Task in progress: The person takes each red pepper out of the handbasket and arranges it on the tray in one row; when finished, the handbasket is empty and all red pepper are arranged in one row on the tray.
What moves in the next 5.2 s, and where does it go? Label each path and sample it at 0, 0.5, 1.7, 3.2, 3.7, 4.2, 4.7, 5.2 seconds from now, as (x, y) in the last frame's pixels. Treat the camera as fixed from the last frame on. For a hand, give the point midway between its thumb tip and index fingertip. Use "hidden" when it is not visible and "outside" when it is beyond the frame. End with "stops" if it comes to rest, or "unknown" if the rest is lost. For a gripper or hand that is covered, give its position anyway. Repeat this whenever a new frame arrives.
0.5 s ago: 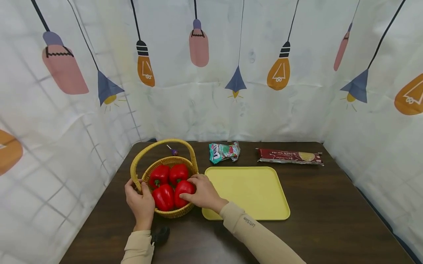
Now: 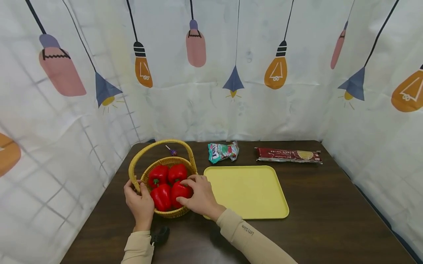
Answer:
red bell pepper: (180, 194) (180, 192) (197, 174) (215, 178) (212, 177) stops
right hand: (171, 193) (170, 194) (191, 171) (209, 177) (206, 176) (206, 175) (208, 172) (205, 164)

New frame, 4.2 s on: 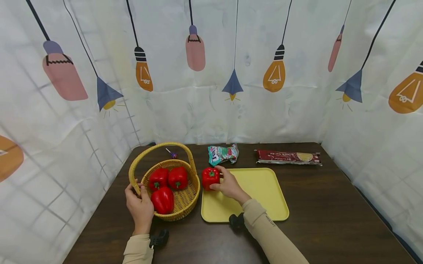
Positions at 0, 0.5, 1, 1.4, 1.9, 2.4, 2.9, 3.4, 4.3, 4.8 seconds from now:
right hand: (206, 177) (208, 174) (205, 166) (187, 180) (167, 188) (158, 192) (153, 196) (155, 196) (157, 197) (158, 193)

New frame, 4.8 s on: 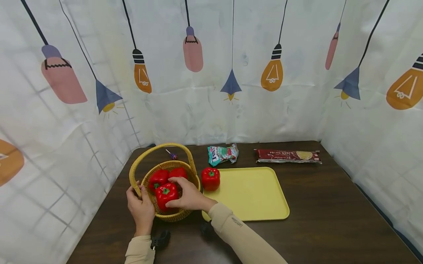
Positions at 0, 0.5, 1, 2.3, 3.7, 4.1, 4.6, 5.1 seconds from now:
red bell pepper: (167, 197) (180, 190) (202, 183) (237, 174) (231, 177) stops
right hand: (159, 194) (172, 189) (195, 182) (234, 173) (229, 178) (228, 178) (228, 179) (234, 170)

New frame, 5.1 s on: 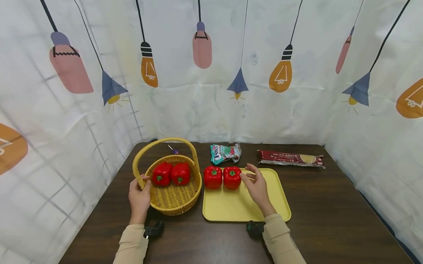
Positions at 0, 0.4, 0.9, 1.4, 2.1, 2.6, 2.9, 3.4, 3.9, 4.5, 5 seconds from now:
red bell pepper: (181, 174) (181, 174) (181, 174) (180, 174) (178, 174) (175, 177) (174, 182) (172, 183) (170, 183) (171, 183) (181, 181)
right hand: (238, 170) (226, 170) (180, 182) (171, 174) (169, 174) (167, 178) (166, 181) (163, 184) (160, 184) (162, 182) (176, 179)

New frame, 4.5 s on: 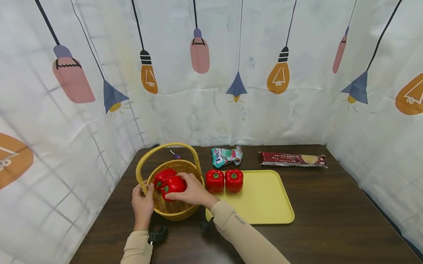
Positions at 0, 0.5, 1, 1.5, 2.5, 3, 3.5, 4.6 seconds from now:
red bell pepper: (174, 187) (184, 185) (201, 181) (227, 178) (256, 176) (258, 177) (257, 180) (256, 180)
right hand: (164, 187) (177, 184) (197, 180) (223, 178) (256, 173) stops

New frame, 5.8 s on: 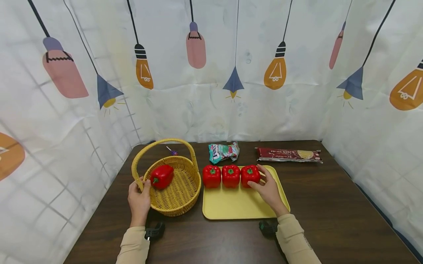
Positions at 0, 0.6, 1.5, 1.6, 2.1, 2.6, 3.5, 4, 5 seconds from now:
right hand: (248, 174) (257, 167) (178, 193) (173, 193) (161, 184) (159, 177) (156, 173) (154, 179) (154, 183)

